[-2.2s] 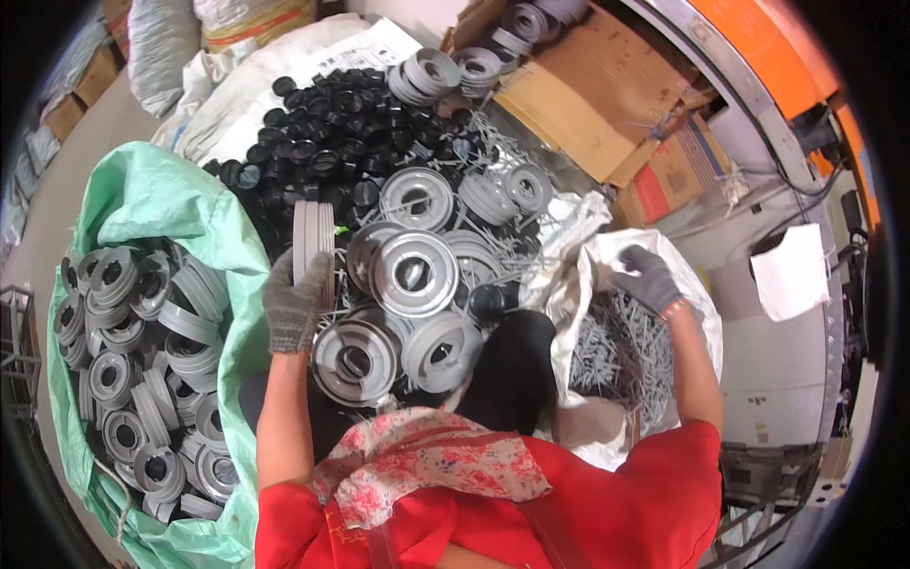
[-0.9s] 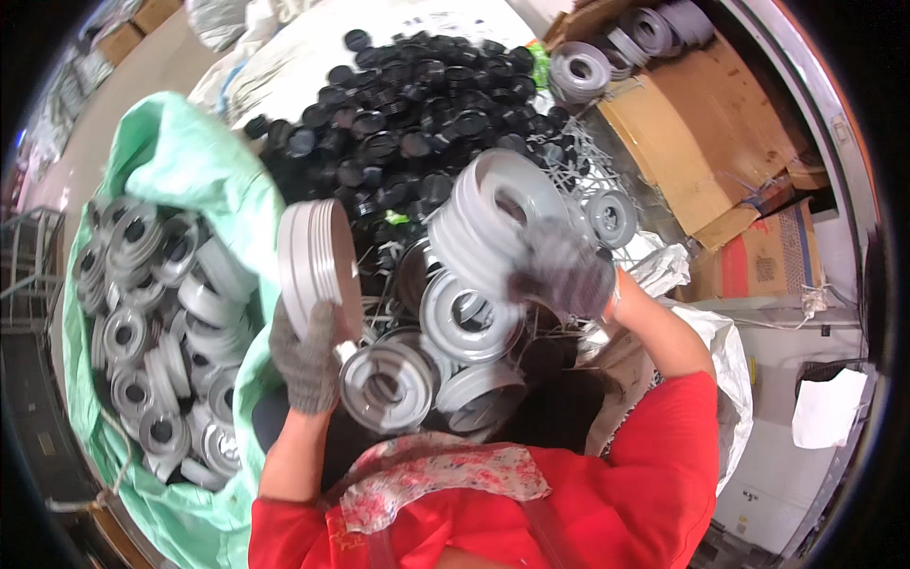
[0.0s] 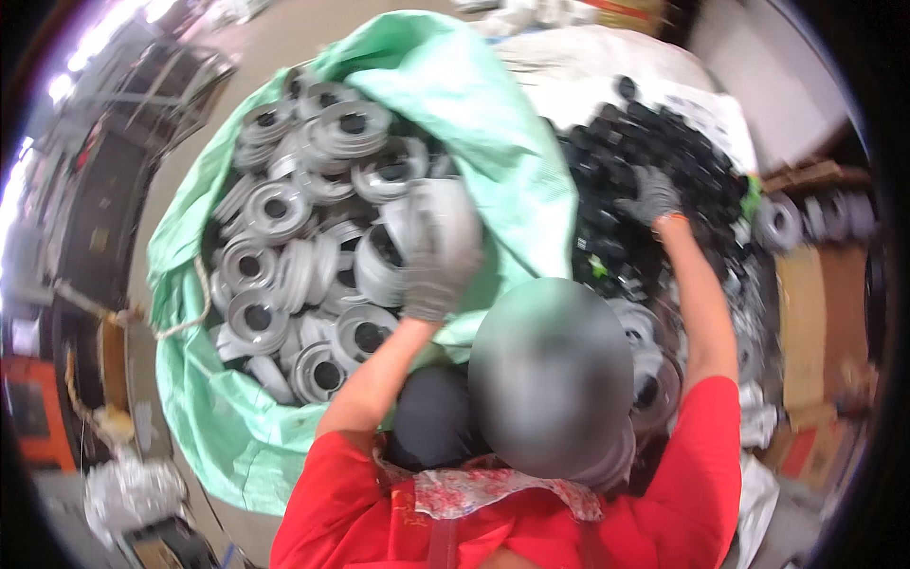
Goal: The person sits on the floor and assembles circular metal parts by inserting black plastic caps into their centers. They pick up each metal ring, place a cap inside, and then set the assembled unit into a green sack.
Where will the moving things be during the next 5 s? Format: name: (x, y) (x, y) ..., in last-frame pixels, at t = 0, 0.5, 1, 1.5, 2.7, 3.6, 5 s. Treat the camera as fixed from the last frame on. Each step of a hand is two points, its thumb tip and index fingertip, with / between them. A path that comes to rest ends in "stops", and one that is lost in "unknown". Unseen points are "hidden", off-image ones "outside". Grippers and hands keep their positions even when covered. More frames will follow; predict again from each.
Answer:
grey ribbed ring: (444, 230) (444, 233) (430, 245) (540, 378) (540, 428) (350, 259) (350, 259)
grey ribbed ring: hidden hidden hidden hidden hidden (545, 367) (541, 450)
black plastic cap: hidden hidden (632, 339) (552, 392) (524, 413) (347, 248) hidden
left hand: (478, 258)/(429, 218) (496, 274)/(457, 231) (462, 319)/(446, 288) (528, 465)/(537, 427) (492, 493)/(529, 483) (513, 389)/(515, 384) (532, 478)/(552, 432)
right hand: (623, 204)/(638, 167) (614, 254)/(619, 214) (612, 367)/(629, 321) (538, 461)/(579, 410) (577, 470)/(555, 437) (598, 332)/(603, 298) (536, 467)/(562, 427)

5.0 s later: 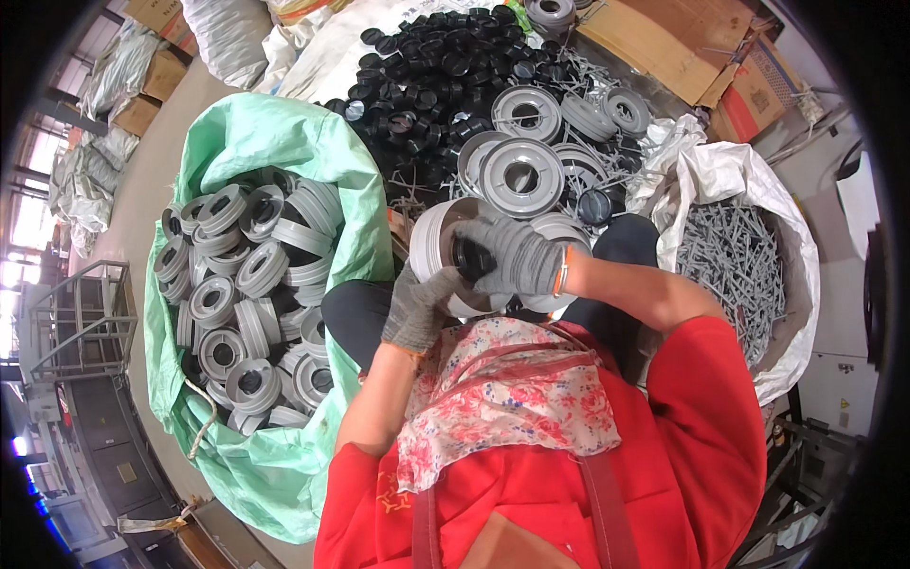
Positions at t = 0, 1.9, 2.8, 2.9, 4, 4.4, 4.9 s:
grey ribbed ring: (455, 256) (292, 242) (310, 282) stops
grey ribbed ring: hidden (457, 250) (463, 239) (460, 239) (373, 228) (256, 189) (256, 189)
grey ribbed ring: hidden (554, 261) (554, 261) (554, 261) (554, 244) (507, 255) (438, 246)
black plastic cap: (594, 208) (594, 208) (594, 208) (594, 208) (594, 208) (594, 208) (549, 225)
left hand: (456, 272)/(452, 239) (372, 275)/(277, 263) (437, 260)/(450, 246) (440, 263)/(449, 246) (432, 283)/(388, 253) (498, 299)/(470, 253) (453, 267)/(440, 254)
right hand: (477, 279)/(461, 233) (535, 216)/(531, 193) (472, 263)/(479, 208) (470, 261)/(476, 205) (517, 268)/(511, 253) (546, 238)/(532, 204) (600, 198)/(599, 190)

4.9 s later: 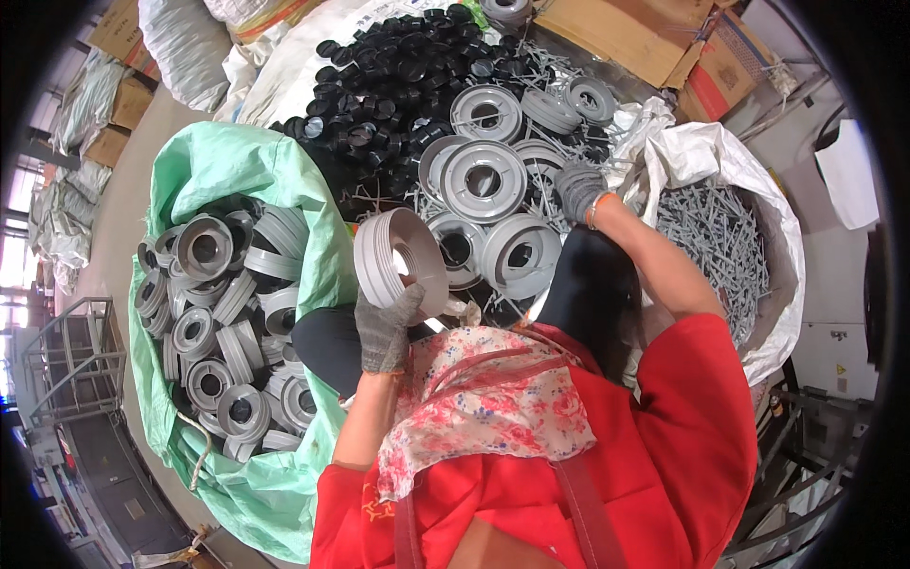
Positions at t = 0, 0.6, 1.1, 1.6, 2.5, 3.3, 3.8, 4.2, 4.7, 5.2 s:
grey ribbed ring: (401, 265) (435, 266) (445, 283) (223, 296) (232, 292) (232, 292) (232, 292) hidden hidden hidden
grey ribbed ring: (483, 181) (483, 181) (483, 181) (481, 181) (391, 247) (432, 269) (422, 263) (212, 284) (221, 291) (221, 291)
grey ribbed ring: hidden hidden hidden hidden (605, 49) (550, 60) stops
grey ribbed ring: (520, 256) (520, 256) (520, 256) (520, 256) (520, 256) (520, 256) (520, 256) (520, 258) (416, 242) (379, 268)
black plastic cap: (527, 222) (446, 267) (451, 293) hidden hidden hidden hidden hidden hidden hidden
black plastic cap: hidden hidden hidden hidden hidden (446, 272) (455, 255) (213, 288) hidden hidden
left hand: (419, 284)/(405, 271) (421, 294)/(427, 269) (422, 293)/(434, 272) (309, 292)/(224, 301) (409, 268)/(391, 255) (417, 289)/(425, 265) (456, 311)/(427, 275) (341, 281)/(274, 263) (441, 282)/(418, 253) (402, 289)/(386, 273)
right hand: (568, 193)/(567, 185) (456, 292)/(441, 228) (462, 303)/(435, 275) (485, 175)/(510, 141) (562, 157)/(570, 157) (460, 292)/(426, 256) (451, 281)/(449, 246) (528, 228)/(513, 210) (525, 259)/(522, 248) (515, 275)/(518, 266)

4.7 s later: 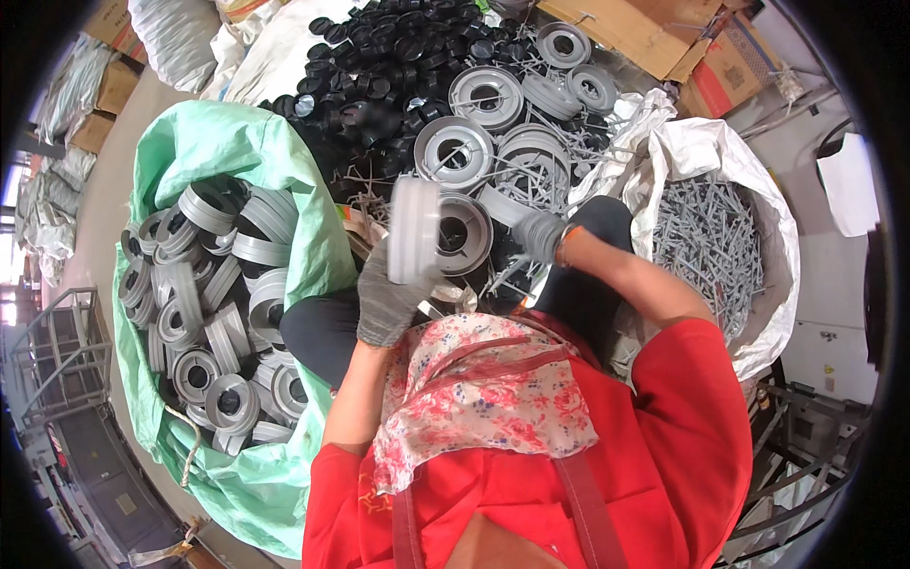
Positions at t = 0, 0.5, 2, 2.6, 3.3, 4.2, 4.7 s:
grey ribbed ring: (414, 230) (373, 257) (415, 263) (404, 261) (421, 251) (137, 309) (137, 309)
grey ribbed ring: (455, 233) (455, 233) hidden hidden hidden (426, 219) (370, 209)
black plastic cap: hidden hidden (439, 264) (451, 241) hidden (135, 311) (135, 311)
left hand: (437, 271)/(412, 241) (396, 279)/(378, 262) (420, 287)/(422, 272) (454, 322)/(429, 285) (433, 305)/(405, 272) (443, 244)/(443, 220) (351, 221)/(354, 208)
right hand: (518, 246)/(515, 234) (507, 261)/(510, 252) (448, 292)/(424, 239) (426, 271)/(416, 229) (422, 211)/(405, 237) (468, 175)/(470, 170) (469, 272)/(462, 249)

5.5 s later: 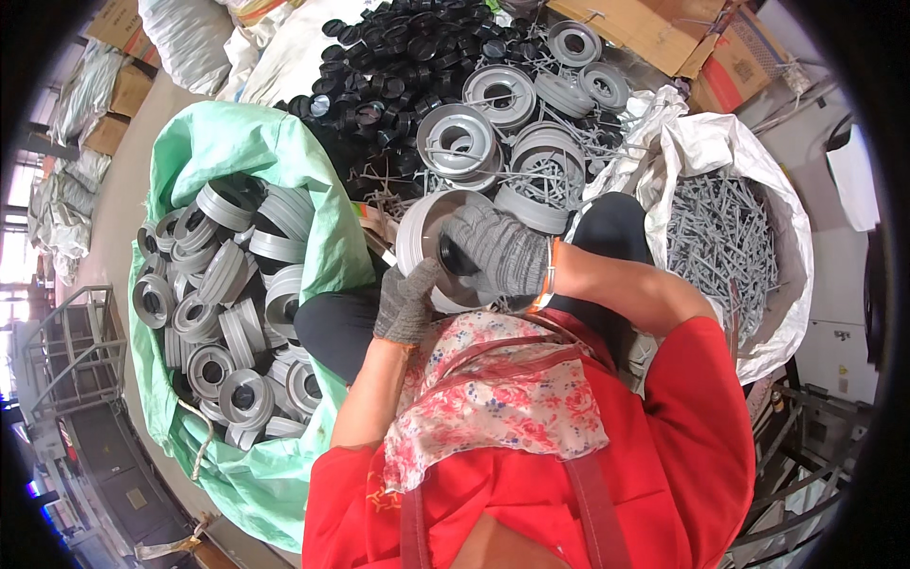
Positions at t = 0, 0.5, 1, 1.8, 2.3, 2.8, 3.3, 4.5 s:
grey ribbed ring: (448, 249) (437, 248) (239, 261) (235, 281) (235, 281) (235, 281) (235, 281) hidden
grey ribbed ring: (532, 209) (532, 209) (516, 207) (415, 232) (451, 235) (452, 250) (434, 244) (245, 273)
grey ribbed ring: (546, 168) (546, 168) (546, 168) (546, 168) (546, 168) (546, 168) (546, 168) (394, 233)
black plastic cap: (459, 253) (461, 249) (248, 262) (235, 281) (235, 281) (235, 281) (235, 281) hidden
black plastic cap: hidden hidden hidden hidden (465, 234) (467, 254) (474, 260) (245, 273)
left hand: (428, 259)/(437, 250) (447, 272)/(437, 255) (380, 250)/(346, 234) (435, 261)/(424, 250) (443, 257)/(445, 239) (438, 262)/(445, 241) (462, 289)/(433, 251) (424, 253)/(403, 240)
right hand: (469, 271)/(447, 226) (452, 264)/(452, 241) (527, 230)/(526, 210) (538, 197)/(535, 187) (463, 246)/(459, 200) (469, 273)/(449, 230) (455, 251)/(449, 213) (509, 204)/(502, 195)

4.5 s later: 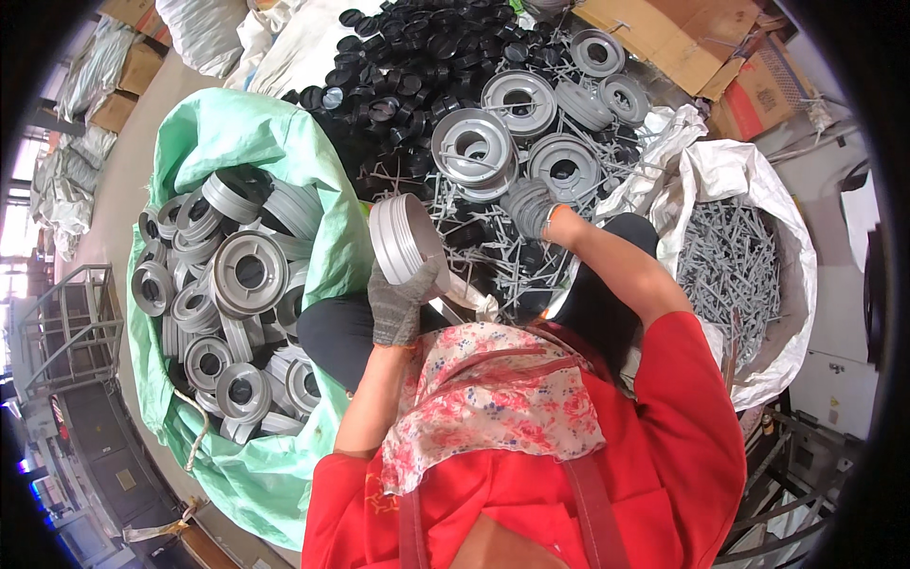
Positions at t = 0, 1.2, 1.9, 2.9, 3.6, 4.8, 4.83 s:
grey ribbed ring: (407, 243) (415, 260) (434, 262) (284, 365) stops
grey ribbed ring: (471, 147) (471, 147) (471, 147) (417, 210) (416, 238) (177, 247) (181, 251)
grey ribbed ring: hidden hidden hidden hidden (645, 130) (636, 112) (636, 112)
black plastic cap: hidden (494, 233) (454, 262) (284, 367) stops
left hand: (434, 263)/(413, 246) (432, 271)/(424, 259) (429, 281)/(432, 255) (433, 230)/(423, 214) (407, 251)/(404, 235) (286, 254)/(209, 247) (309, 250)/(246, 228)
right hand: (521, 213)/(514, 203) (501, 219)/(501, 210) (452, 276)/(437, 242) (473, 236)/(473, 223) (459, 241)/(464, 215) (497, 194)/(495, 193) (500, 196)/(499, 195)

